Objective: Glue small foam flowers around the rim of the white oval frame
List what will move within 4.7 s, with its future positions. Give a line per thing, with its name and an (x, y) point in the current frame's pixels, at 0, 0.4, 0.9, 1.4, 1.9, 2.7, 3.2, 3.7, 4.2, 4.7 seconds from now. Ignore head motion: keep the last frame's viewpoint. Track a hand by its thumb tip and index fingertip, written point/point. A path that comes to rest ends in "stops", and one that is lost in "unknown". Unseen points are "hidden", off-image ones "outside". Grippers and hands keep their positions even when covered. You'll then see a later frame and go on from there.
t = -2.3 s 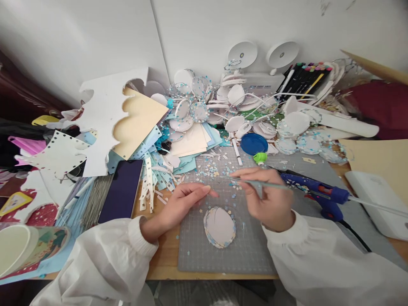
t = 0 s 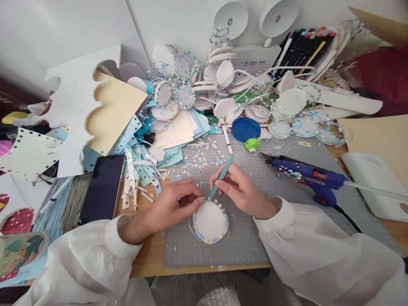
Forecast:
teal tweezers: (222, 177) (221, 177) (222, 176) (223, 180) (238, 161) (234, 171) (231, 172) (232, 169) (227, 178) (227, 176)
small yellow foam flower: hidden hidden hidden hidden hidden hidden hidden (201, 172) (198, 183) (198, 183)
left hand: (203, 199)/(200, 204) (203, 199)/(200, 204) (203, 201)/(200, 205) (202, 201)/(199, 205) (203, 203)/(200, 209) (197, 187)/(196, 196) (197, 185)/(198, 189) (195, 184)/(198, 181) (196, 185)/(197, 187) (197, 187)/(196, 190)
right hand: (216, 180)/(218, 181) (215, 180)/(217, 179) (215, 181)/(217, 181) (216, 186)/(216, 185) (226, 165)/(230, 165) (222, 170)/(225, 172) (219, 171)/(225, 173) (221, 170)/(230, 171) (219, 179)/(229, 179) (221, 179)/(230, 177)

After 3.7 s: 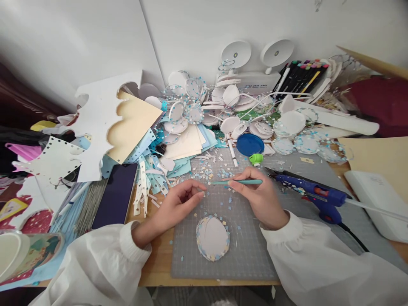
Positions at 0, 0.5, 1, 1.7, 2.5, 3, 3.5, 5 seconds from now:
teal tweezers: (239, 182) (235, 190) (235, 188) (236, 188) (208, 226) (189, 224) (188, 223) (192, 231)
blue hot glue gun: (314, 191) (314, 191) (314, 191) (314, 191) (314, 191) (314, 191) (322, 190) (251, 184)
small yellow foam flower: (210, 183) (207, 193) (207, 193) (209, 194) (197, 190) (197, 185) (196, 186) (204, 197)
left hand: (205, 194)/(207, 191) (206, 196)/(206, 197) (207, 197)/(205, 200) (207, 196)/(205, 199) (204, 200)/(206, 212) (199, 191)/(197, 207) (199, 194)/(196, 210) (206, 205)/(202, 220)
right hand: (229, 182)/(237, 184) (227, 191)/(236, 191) (229, 190)/(237, 189) (230, 189)/(238, 188) (215, 231)/(203, 235) unknown

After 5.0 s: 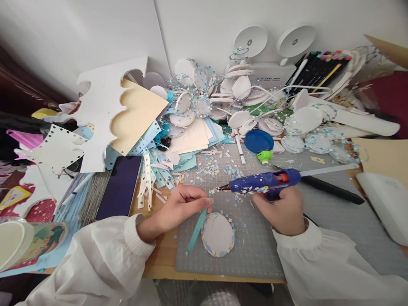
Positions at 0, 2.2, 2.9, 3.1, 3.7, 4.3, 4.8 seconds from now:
teal tweezers: (198, 226) (195, 227) (205, 227) (207, 226) (248, 180) (238, 189) (238, 188)
blue hot glue gun: (265, 182) (302, 186) stops
small yellow foam flower: (211, 192) (206, 188) (204, 189) (205, 182) (222, 197) (220, 209) (220, 209)
left hand: (213, 201)/(208, 216) (206, 193)/(207, 208) (205, 189)/(185, 202) (205, 186)/(185, 200) (210, 209)/(201, 218) stops
right hand: (255, 188)/(267, 204) (305, 242)/(301, 233) (209, 216)/(204, 215) (210, 213)/(203, 211) (240, 185)/(242, 186) (232, 193)/(235, 193) (233, 193)/(236, 192)

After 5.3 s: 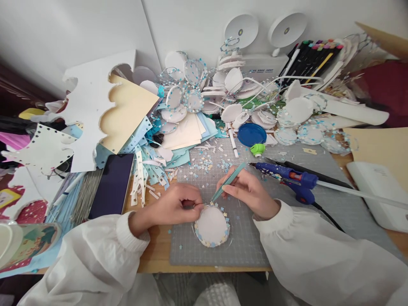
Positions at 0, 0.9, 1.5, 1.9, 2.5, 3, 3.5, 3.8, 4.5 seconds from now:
teal tweezers: (229, 181) (242, 175) (244, 176) (240, 176) (233, 187) (238, 178) (235, 179) (233, 189) (238, 187)
left hand: (201, 207)/(192, 215) (203, 208)/(193, 217) (205, 195)/(194, 212) (199, 185)/(185, 207) (194, 187)/(184, 213) (195, 191)/(197, 208) (189, 193)/(191, 207) (189, 192)/(190, 204) (191, 191)/(196, 200)
right hand: (224, 186)/(226, 186) (229, 177)/(235, 177) (229, 175)/(233, 174) (228, 175)/(232, 177) (225, 182)/(223, 189) (229, 176)/(229, 182) (225, 179)/(226, 182) (224, 189)/(226, 192) (226, 187)/(233, 190)

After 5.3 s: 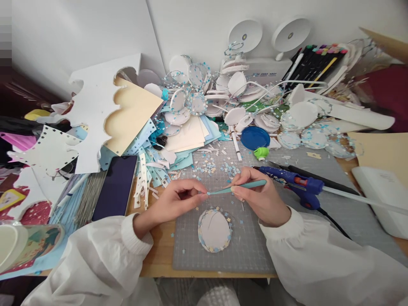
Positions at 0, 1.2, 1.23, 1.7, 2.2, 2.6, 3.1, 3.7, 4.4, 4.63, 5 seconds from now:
teal tweezers: (238, 187) (222, 205) (212, 199) (198, 219) (184, 219) (184, 218) (188, 225) stops
blue hot glue gun: (296, 181) (296, 181) (296, 181) (296, 181) (296, 181) (295, 174) (252, 168) (250, 173) stops
small blue foam flower: (208, 194) (195, 179) (194, 178) (191, 179) (194, 179) (197, 179) (205, 185) (206, 187) stops
left hand: (209, 197)/(206, 199) (205, 191)/(201, 203) (204, 191)/(197, 205) (196, 186)/(178, 202) (195, 192)/(175, 200) (197, 192)/(181, 203) (203, 199)/(189, 212) (205, 199)/(188, 212) (206, 202)/(183, 209) stops
right hand: (232, 187)/(242, 187) (218, 204)/(217, 212) (215, 206)/(213, 214) (228, 226)/(215, 231) (319, 218)/(342, 213) (282, 186)/(296, 182) (244, 179)/(258, 183) (243, 184)/(255, 188) (244, 184)/(255, 188) (246, 184)/(255, 189) (247, 184)/(255, 189)

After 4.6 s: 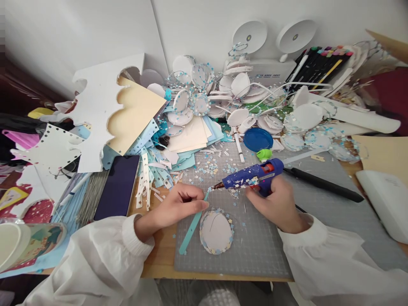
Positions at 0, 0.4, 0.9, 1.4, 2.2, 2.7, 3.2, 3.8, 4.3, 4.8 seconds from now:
teal tweezers: (193, 225) (193, 226) (193, 226) (193, 226) (192, 224) (196, 222) (211, 230) (234, 182) (231, 184) (231, 185)
blue hot glue gun: (254, 175) (254, 176) (255, 176) (254, 177) (303, 178) (304, 182) stops
small blue foam flower: (210, 189) (210, 189) (210, 189) (209, 189) (208, 188) (204, 183) (210, 192) (218, 203) (217, 209) (217, 209)
left hand: (209, 203)/(186, 210) (209, 203)/(186, 208) (210, 204)/(186, 209) (210, 203)/(186, 209) (208, 201)/(189, 212) (206, 196)/(197, 211) (205, 191)/(186, 207) (209, 211)/(198, 219) (208, 212)/(202, 220) (208, 211)/(202, 220)
right hand: (249, 185)/(258, 191) (250, 185)/(258, 191) (251, 185)/(257, 190) (252, 185)/(259, 191) (292, 187)/(306, 185) (290, 240)/(283, 223) (212, 213)/(200, 211) (231, 178)/(230, 181) (225, 184)/(226, 188) (227, 185)/(226, 186)

